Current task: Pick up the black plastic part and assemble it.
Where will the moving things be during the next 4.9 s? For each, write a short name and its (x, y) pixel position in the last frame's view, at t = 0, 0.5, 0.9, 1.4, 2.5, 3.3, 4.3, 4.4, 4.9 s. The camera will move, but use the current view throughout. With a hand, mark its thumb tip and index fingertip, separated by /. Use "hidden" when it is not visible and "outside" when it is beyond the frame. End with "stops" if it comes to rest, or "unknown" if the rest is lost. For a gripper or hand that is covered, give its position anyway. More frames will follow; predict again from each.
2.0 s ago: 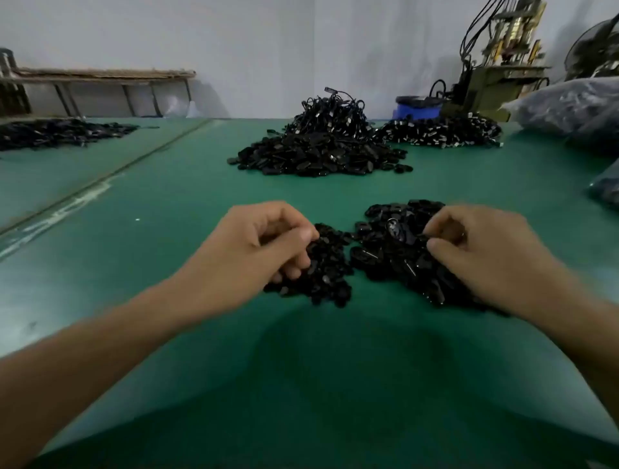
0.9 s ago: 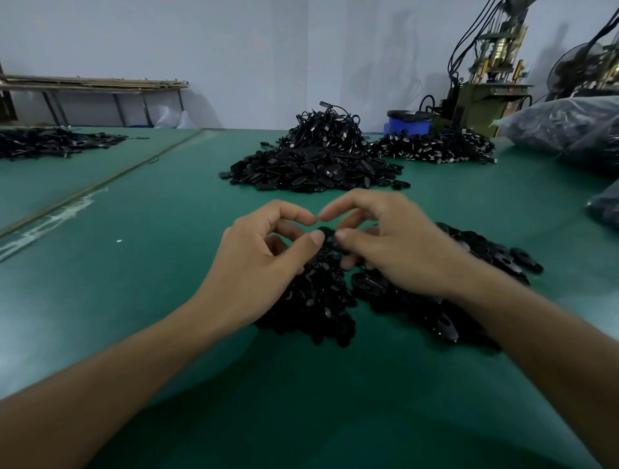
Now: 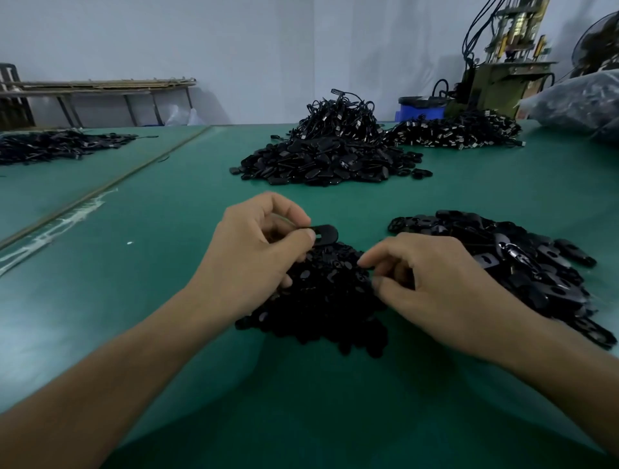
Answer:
black oval plastic shell: (322, 235) (305, 231) (313, 238) (315, 240) (340, 239) (352, 250) (346, 266) (346, 265) (346, 260)
small black round button: hidden hidden hidden (366, 289) (373, 241) hidden hidden hidden hidden
left hand: (309, 233)/(305, 228) (298, 235)/(302, 229) (309, 247)/(310, 232) (310, 255)/(313, 235) (326, 250)/(337, 236) (345, 264)/(350, 246) (342, 273)/(355, 260) (342, 272)/(352, 259) (348, 272)/(347, 257)
right hand: (372, 276)/(354, 265) (364, 295)/(356, 285) (362, 303)/(361, 300) (362, 296)/(360, 293) (382, 253)/(362, 237) (363, 252)/(363, 248) (359, 267)/(366, 268) (357, 268)/(363, 267) (357, 269)/(353, 261)

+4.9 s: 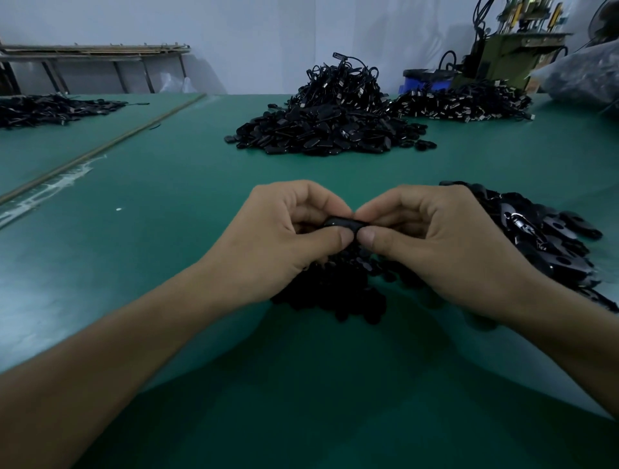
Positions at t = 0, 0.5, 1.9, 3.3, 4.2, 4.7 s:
black oval plastic shell: (344, 224) (345, 229) (242, 195) hidden hidden hidden
black oval plastic shell: hidden hidden hidden (356, 208) (317, 201) (325, 210)
left hand: (346, 238)/(346, 222) (347, 246)/(351, 231) (238, 187)/(232, 186) (343, 222)/(348, 212) (302, 199)/(308, 185) (311, 212)/(317, 202)
right hand: (356, 234)/(352, 225) (356, 239)/(359, 235) (413, 228)/(410, 224) (374, 205)/(361, 217) (366, 263)/(346, 258) (362, 234)/(360, 234)

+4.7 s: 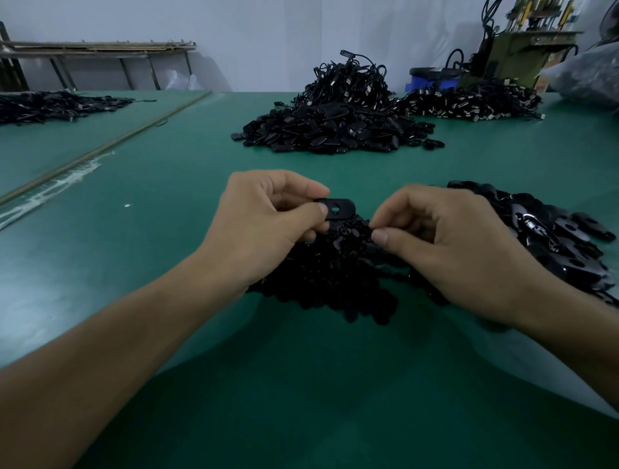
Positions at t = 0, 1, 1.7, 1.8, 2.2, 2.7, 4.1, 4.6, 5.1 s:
black oval plastic shell: (335, 209) (362, 210) (362, 207) (363, 207) (362, 212) (359, 209) (352, 212) (356, 220) (353, 224)
left hand: (321, 210)/(327, 200) (349, 218)/(353, 202) (357, 217)/(361, 201) (357, 218)/(361, 199) (361, 222)/(374, 204) (361, 219)/(369, 194) (361, 224)/(363, 200) (357, 234)/(364, 212) (362, 237)/(359, 218)
right hand: (372, 233)/(370, 233) (374, 208)/(380, 208) (371, 207)/(375, 217) (371, 207)/(372, 218) (366, 215)/(372, 227) (368, 211)/(366, 224) (366, 223)/(362, 214) (367, 230)/(369, 230) (362, 232)/(363, 227)

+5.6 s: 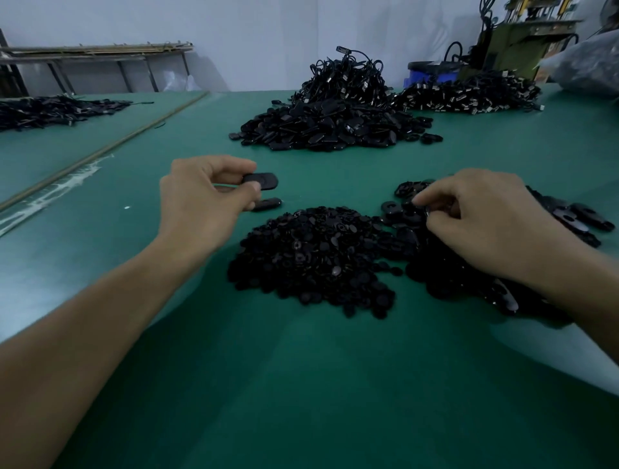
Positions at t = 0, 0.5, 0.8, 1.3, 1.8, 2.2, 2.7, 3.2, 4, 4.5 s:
black oval plastic shell: (259, 181) (262, 202) (265, 199) hidden hidden hidden hidden hidden hidden hidden
black oval plastic shell: hidden (401, 229) (410, 206) (356, 217) (353, 206) (358, 203) (330, 189) (324, 183) (333, 199) (341, 209)
left hand: (254, 185)/(256, 166) (262, 201)/(256, 196) (258, 190)/(245, 178) (338, 192)/(347, 216) (341, 205)/(339, 196) (346, 197)/(341, 190) (337, 206)/(336, 167) (320, 195)/(324, 175) (324, 207)/(329, 194) (332, 212)/(341, 197)
right hand: (429, 208)/(406, 200) (396, 229)/(399, 229) (405, 206)/(414, 204) (367, 231)/(373, 218) (363, 221)/(362, 212) (366, 219)/(369, 217) (375, 219)/(368, 218) (377, 260)/(372, 259) (363, 242)/(357, 252) (367, 222)/(359, 205)

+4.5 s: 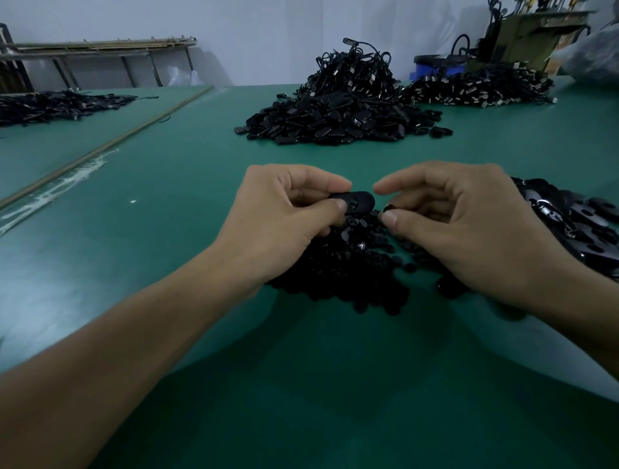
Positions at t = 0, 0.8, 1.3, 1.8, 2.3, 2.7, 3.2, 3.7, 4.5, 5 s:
black oval plastic shell: (352, 202) (359, 204) (369, 197) (372, 199) (373, 205) (372, 205) (361, 212) (364, 206) (367, 214) (321, 198)
left hand: (343, 206)/(353, 190) (350, 206)/(359, 190) (364, 204)/(371, 180) (371, 209)/(380, 181) (370, 216)/(388, 192) (368, 212)/(388, 191) (359, 218)/(375, 204) (367, 218)/(371, 193) (369, 228)/(369, 209) (316, 201)/(316, 184)
right hand: (379, 216)/(372, 199) (380, 204)/(382, 201) (381, 201)/(385, 202) (382, 199)/(388, 197) (378, 212)/(401, 201) (378, 212)/(409, 203) (372, 226)/(389, 216) (378, 211)/(376, 207) (379, 224)/(384, 221) (404, 193)/(382, 183)

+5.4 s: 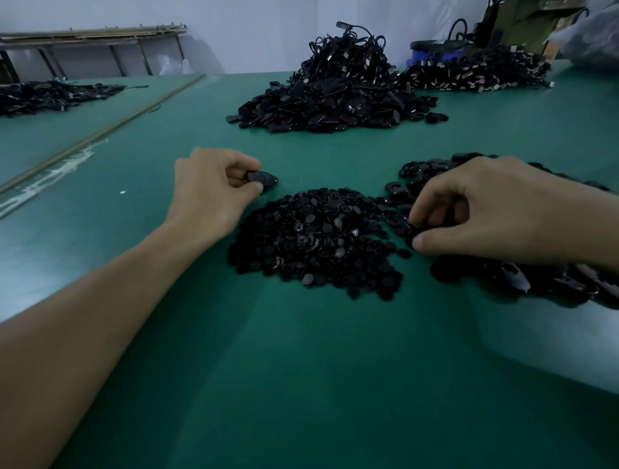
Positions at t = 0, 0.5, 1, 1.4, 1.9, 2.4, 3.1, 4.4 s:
black oval plastic shell: (418, 231) (407, 192) (369, 199) (367, 195) (334, 166) (340, 171) (351, 192) (366, 189)
left hand: (259, 183)/(259, 165) (257, 177)/(260, 167) (359, 190)/(363, 182) (352, 195)/(358, 180) (336, 171)/(346, 160) (330, 181)/(336, 163) (338, 196)/(348, 182) (365, 208)/(374, 183)
right hand: (408, 244)/(408, 231) (407, 183)/(399, 197) (374, 211)/(376, 190) (375, 202)/(379, 195) (386, 201)/(375, 201) (379, 250)/(384, 252) (379, 199)/(372, 183) (371, 197)/(377, 193)

